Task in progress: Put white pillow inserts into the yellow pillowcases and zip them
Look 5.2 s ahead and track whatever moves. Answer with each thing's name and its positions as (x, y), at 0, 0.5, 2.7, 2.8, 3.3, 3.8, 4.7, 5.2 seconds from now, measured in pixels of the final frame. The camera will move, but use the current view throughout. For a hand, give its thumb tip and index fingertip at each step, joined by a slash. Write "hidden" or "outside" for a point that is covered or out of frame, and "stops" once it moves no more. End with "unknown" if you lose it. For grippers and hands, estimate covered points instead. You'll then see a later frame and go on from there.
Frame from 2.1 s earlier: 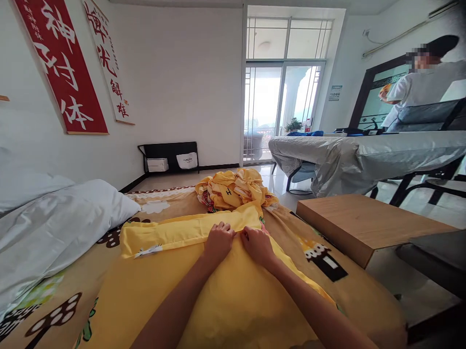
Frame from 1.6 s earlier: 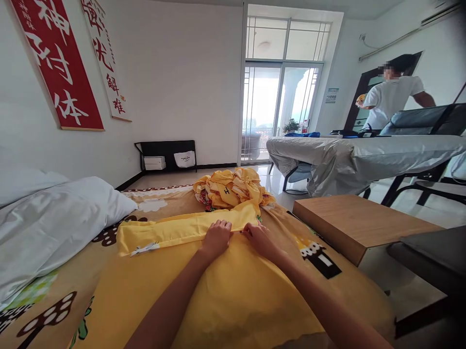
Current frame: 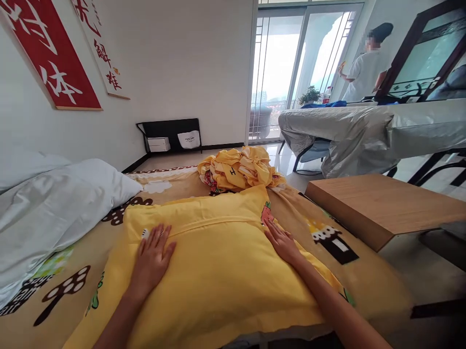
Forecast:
pillow in yellow pillowcase: (213, 262) (205, 259) (206, 249) (206, 249) (213, 250) stops
left hand: (171, 244)/(169, 228) (111, 253)/(111, 263) (138, 244)/(132, 217) (186, 220)/(187, 201) (214, 231)/(212, 215) (216, 231)/(213, 215) (201, 234)/(197, 218) (118, 288)/(111, 275)
right hand: (266, 232)/(264, 221) (274, 223)/(277, 230) (281, 221)/(280, 209) (228, 219)/(227, 202) (236, 236)/(237, 218) (315, 285)/(308, 263) (217, 225)/(213, 212) (217, 225)/(214, 212)

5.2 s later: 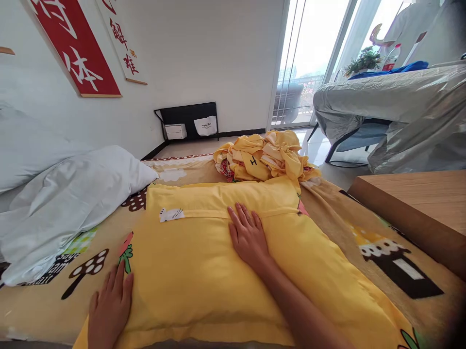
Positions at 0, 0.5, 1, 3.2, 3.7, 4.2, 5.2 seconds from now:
pillow in yellow pillowcase: (229, 252) (230, 252) (224, 253) (227, 245) (227, 254) (229, 277) (229, 263)
right hand: (232, 223)/(229, 208) (233, 224)/(229, 208) (241, 235)/(240, 215) unknown

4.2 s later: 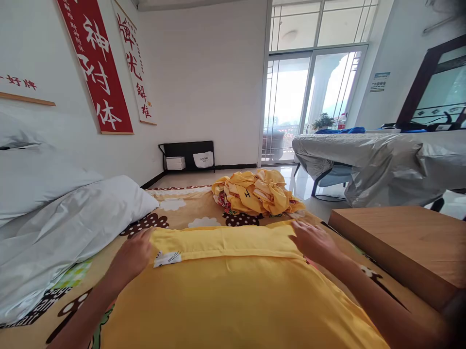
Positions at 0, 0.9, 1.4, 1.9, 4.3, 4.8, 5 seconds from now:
pillow in yellow pillowcase: (232, 301) (229, 299) (226, 287) (228, 280) (223, 231) (223, 243) (224, 242)
left hand: (163, 234)/(171, 222) (184, 241)/(179, 239) unknown
right hand: (287, 234)/(288, 235) (264, 242)/(264, 237) (276, 235)/(275, 231) (200, 255)/(204, 242) (355, 134)/(344, 137) (359, 141)/(361, 149) (361, 134)/(369, 141)

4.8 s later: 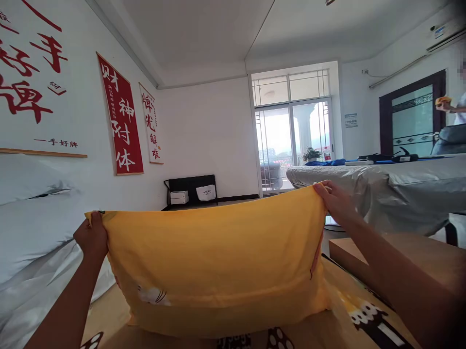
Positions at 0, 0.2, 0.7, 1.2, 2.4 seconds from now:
pillow in yellow pillowcase: (218, 269) (218, 268) (218, 290) (220, 297) (223, 299)
left hand: (99, 214)/(100, 226) (94, 215)/(96, 227) (104, 214)/(101, 228) (77, 223)/(72, 247) (203, 243)/(187, 244)
right hand: (310, 184)/(316, 188) (311, 179)/(319, 183) (209, 207)/(213, 197) (160, 241)/(170, 242) (251, 232)/(260, 240)

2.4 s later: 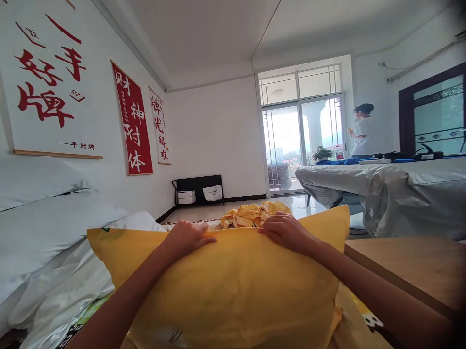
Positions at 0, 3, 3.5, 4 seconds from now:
pillow in yellow pillowcase: (233, 291) (216, 287) (216, 288) (212, 295)
left hand: (213, 239)/(198, 239) (116, 210)/(109, 224) unknown
right hand: (259, 229)/(269, 237) (308, 200)/(312, 204) (295, 221)/(297, 228) (299, 212)/(301, 218)

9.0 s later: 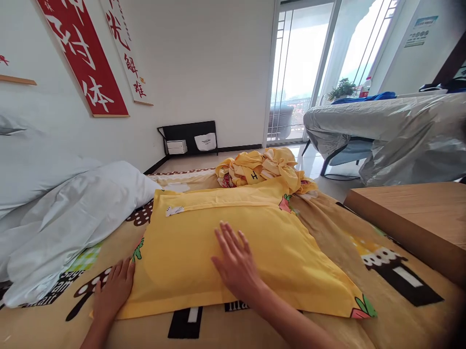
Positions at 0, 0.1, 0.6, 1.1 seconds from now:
left hand: (131, 273)/(134, 261) (129, 273)/(132, 262) (192, 247)/(198, 227) (187, 252)/(185, 234)
right hand: (217, 254)/(218, 230) (199, 261)/(198, 237) (202, 262)/(202, 241) (222, 259)/(218, 239)

